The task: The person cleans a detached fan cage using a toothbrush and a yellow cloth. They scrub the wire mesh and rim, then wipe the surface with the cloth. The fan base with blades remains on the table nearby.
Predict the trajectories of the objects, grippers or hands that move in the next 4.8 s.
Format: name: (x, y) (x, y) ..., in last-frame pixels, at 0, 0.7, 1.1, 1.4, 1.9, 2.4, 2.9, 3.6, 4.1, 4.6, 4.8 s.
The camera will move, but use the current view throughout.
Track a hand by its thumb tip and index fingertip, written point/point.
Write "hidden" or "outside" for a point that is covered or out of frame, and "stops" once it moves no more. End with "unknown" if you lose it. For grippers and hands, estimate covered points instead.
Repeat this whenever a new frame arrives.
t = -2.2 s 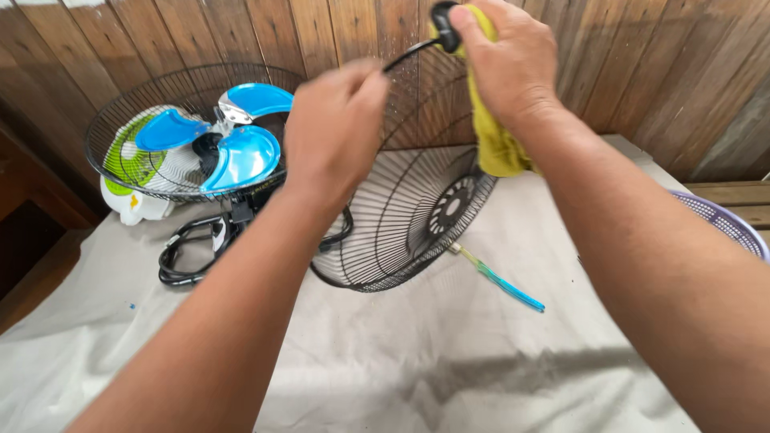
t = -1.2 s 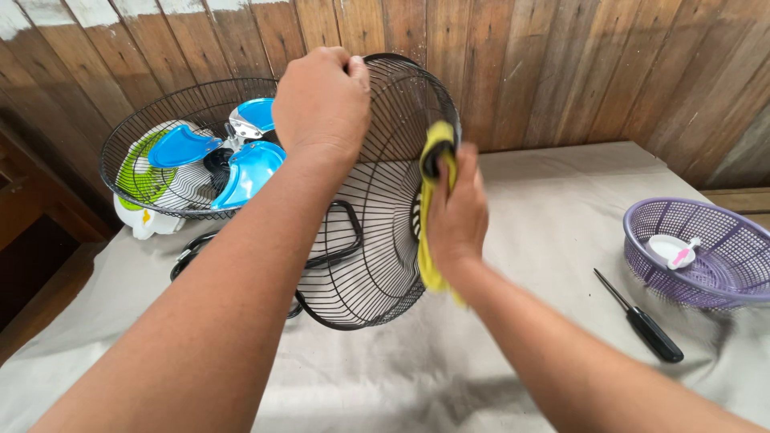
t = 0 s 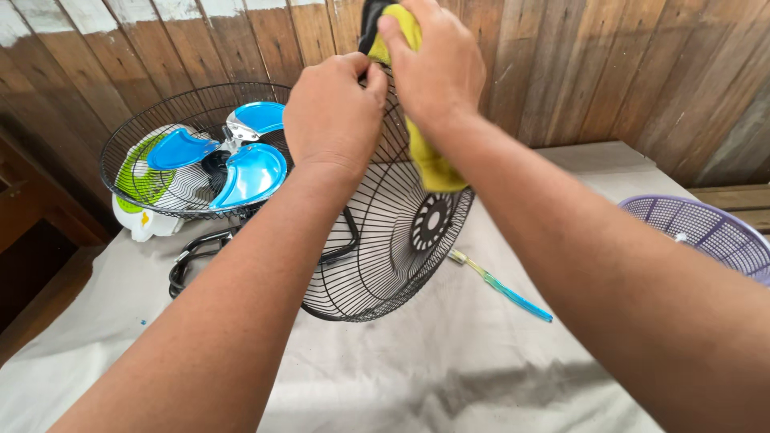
black wire fan cage: (387, 202) (388, 203) (389, 189) (385, 197) (397, 201) (383, 170) (364, 192) (393, 202) (402, 200) (405, 199) (412, 190)
yellow cloth: (419, 120) (417, 110) (435, 229) (431, 110) (446, 107) (459, 178) (425, 181) (452, 167) (464, 218) (464, 204) (468, 227)
left hand: (375, 66)/(370, 77) (376, 70)/(370, 86) (366, 65)/(361, 82) (375, 68)/(370, 74) (392, 72)/(386, 78) (313, 98)/(314, 137) (335, 52)/(331, 68) (381, 61)/(381, 61) (393, 56)/(392, 53) (395, 66)/(397, 57) (407, 58)/(406, 53)
right hand: (394, 25)/(412, 14) (414, 60)/(429, 54) (454, 158)/(467, 159) (421, 58)/(435, 50) (431, 41)/(451, 34) (470, 119)/(489, 112) (413, 128)/(426, 109) (460, 90)/(466, 84) (464, 160)/(472, 143) (461, 168)/(478, 147) (483, 153)/(492, 156)

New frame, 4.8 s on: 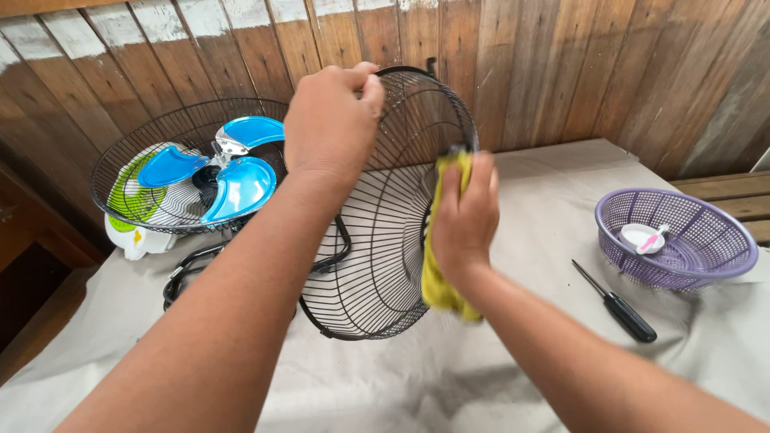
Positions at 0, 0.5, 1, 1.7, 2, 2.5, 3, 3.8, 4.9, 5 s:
black wire fan cage: (385, 204) (381, 210) (380, 211) (387, 213) (390, 205) (401, 212) (410, 207) (404, 201) (416, 190) (419, 189)
yellow cloth: (442, 237) (437, 250) (439, 172) (452, 153) (480, 179) (482, 154) (513, 146) (484, 142) (570, 184) (572, 201)
left hand: (372, 79)/(371, 73) (373, 81)/(374, 71) (376, 84)/(378, 73) (383, 78)/(386, 73) (384, 80)/(387, 69) (399, 82)/(400, 71) (422, 83)/(401, 107) (418, 117)/(378, 146) stops
right hand: (451, 166)/(460, 168) (440, 191)/(450, 181) (440, 136)/(450, 134) (445, 69)/(451, 75) (495, 77)/(495, 89) (452, 51)/(462, 57) (463, 56)/(471, 57) (416, 59)/(426, 55) (536, 127)/(522, 110) (535, 140)/(526, 124)

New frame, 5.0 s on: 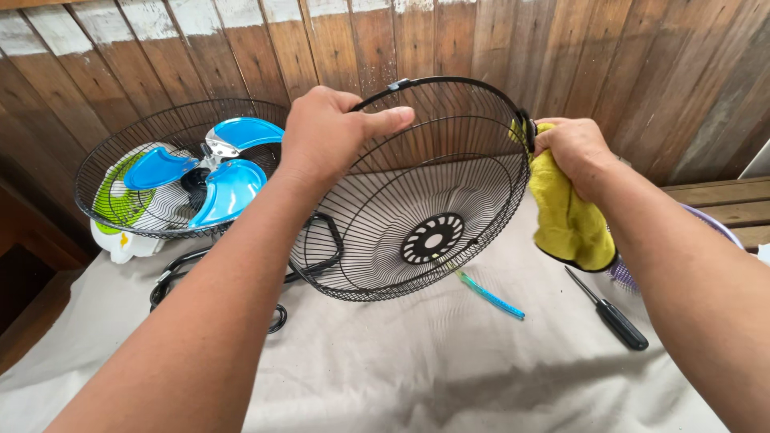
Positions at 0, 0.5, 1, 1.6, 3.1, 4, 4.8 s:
black wire fan cage: (413, 190) (416, 202) (394, 190) (411, 201) (392, 209) (400, 213) (402, 213)
yellow cloth: (565, 202) (532, 162) (542, 161) (518, 147) (461, 159) (497, 136) (473, 186)
left hand: (407, 119)/(370, 145) (449, 124)/(403, 138) (337, 160)/(330, 165) (426, 119)/(391, 132) (421, 134)/(374, 141) (435, 144)/(383, 148) (418, 125)/(412, 143)
right hand: (530, 141)/(521, 125) (457, 89)/(463, 76) (475, 68)/(489, 83) (456, 66)/(465, 68) (415, 61)/(424, 58) (405, 95)/(410, 71) (405, 84)/(426, 91)

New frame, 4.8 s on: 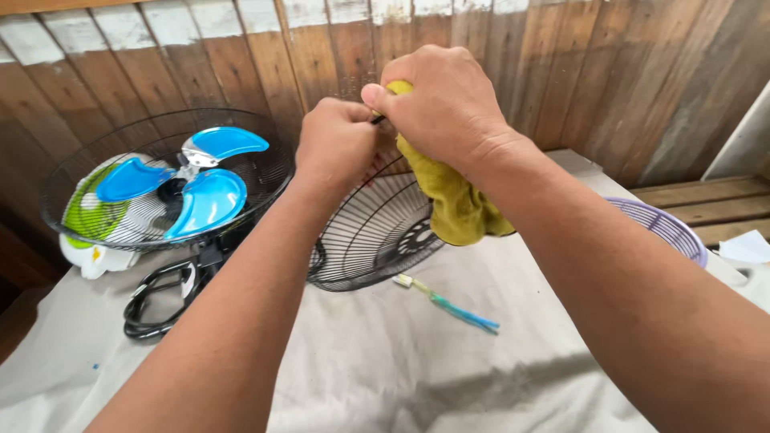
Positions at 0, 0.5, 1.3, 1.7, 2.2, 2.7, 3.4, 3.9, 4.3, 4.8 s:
black wire fan cage: (379, 210) (391, 191) (393, 203) (405, 175) (397, 180) (386, 182) (374, 181) (386, 176) (404, 259) (412, 276)
yellow cloth: (448, 183) (500, 168) (451, 168) (437, 191) (441, 213) (429, 149) (390, 227) (468, 311) (543, 240) (424, 284)
blue-green toothbrush: (449, 306) (449, 306) (449, 306) (449, 306) (449, 306) (449, 306) (434, 264) (431, 253) (384, 239) (384, 239)
left hand: (394, 123)/(388, 142) (410, 125)/(389, 139) (393, 98)/(377, 134) (377, 96)/(367, 134) (366, 108)/(356, 150) (355, 104)/(341, 136) (324, 107)/(323, 147) (372, 139)/(349, 138) (401, 311)/(390, 300) (418, 360)/(382, 311)
right hand: (379, 82)/(400, 89) (429, 100)/(444, 90) (407, 68)/(418, 68) (436, 155)/(451, 144) (447, 170)/(460, 154) (414, 168)/(431, 139) (405, 255)/(385, 217) (469, 304)/(453, 279) (552, 209)/(585, 191) (426, 291)/(430, 261)

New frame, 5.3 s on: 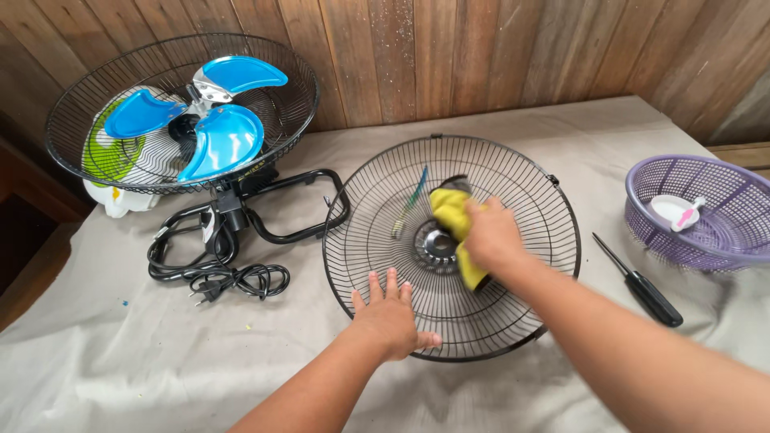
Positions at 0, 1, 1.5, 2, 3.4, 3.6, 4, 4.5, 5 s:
black wire fan cage: (450, 247) (453, 242) (458, 245) (460, 234) (463, 236) (460, 238) (465, 243) (464, 234) (462, 233)
yellow cloth: (460, 229) (484, 224) (423, 294) (483, 176) (490, 258) (411, 187) (499, 204) (450, 168) (387, 275)
left hand: (441, 341)/(404, 280) (433, 345)/(402, 277) (422, 346)/(378, 264) (429, 343)/(357, 267) (431, 341)/(360, 268) (430, 338)/(359, 268) (427, 339)/(360, 267) (428, 336)/(361, 269) (428, 341)/(369, 267)
right hand: (468, 247)/(469, 208) (492, 228)/(503, 202) (442, 316)/(428, 280) (489, 187)/(505, 168) (467, 228)/(467, 226) (448, 200)/(423, 191) (488, 247)/(499, 234) (463, 188)/(469, 170) (412, 284)/(407, 279)

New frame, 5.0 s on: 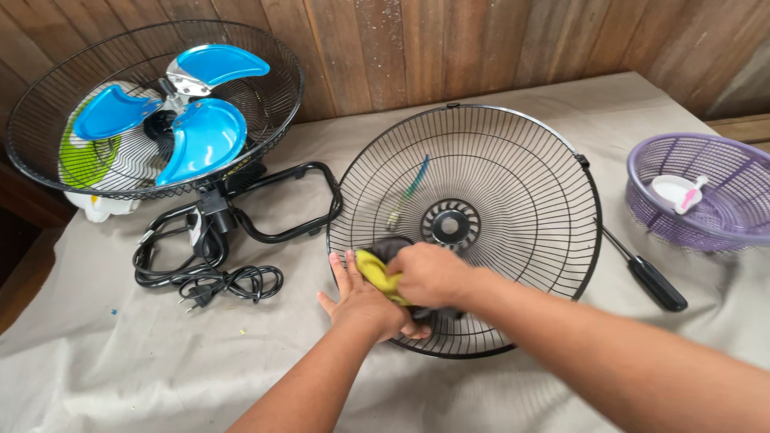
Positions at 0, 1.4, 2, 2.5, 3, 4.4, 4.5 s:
black wire fan cage: (463, 229) (472, 237) (455, 231) (451, 229) (448, 226) (452, 226) (456, 219)
yellow cloth: (385, 272) (436, 163) (489, 243) (454, 271) (427, 305) (576, 252) (610, 224)
left hand: (428, 342)/(365, 264) (423, 340)/(358, 261) (426, 335)/(354, 265) (430, 333)/(352, 267) (428, 325)/(354, 266) (449, 294)/(443, 238) (478, 287)/(455, 250)
right hand: (410, 281)/(405, 276) (437, 193)/(449, 171) (496, 233)/(494, 224) (468, 260)/(466, 246) (443, 323)/(446, 302) (593, 240)/(582, 206) (631, 226)/(607, 194)

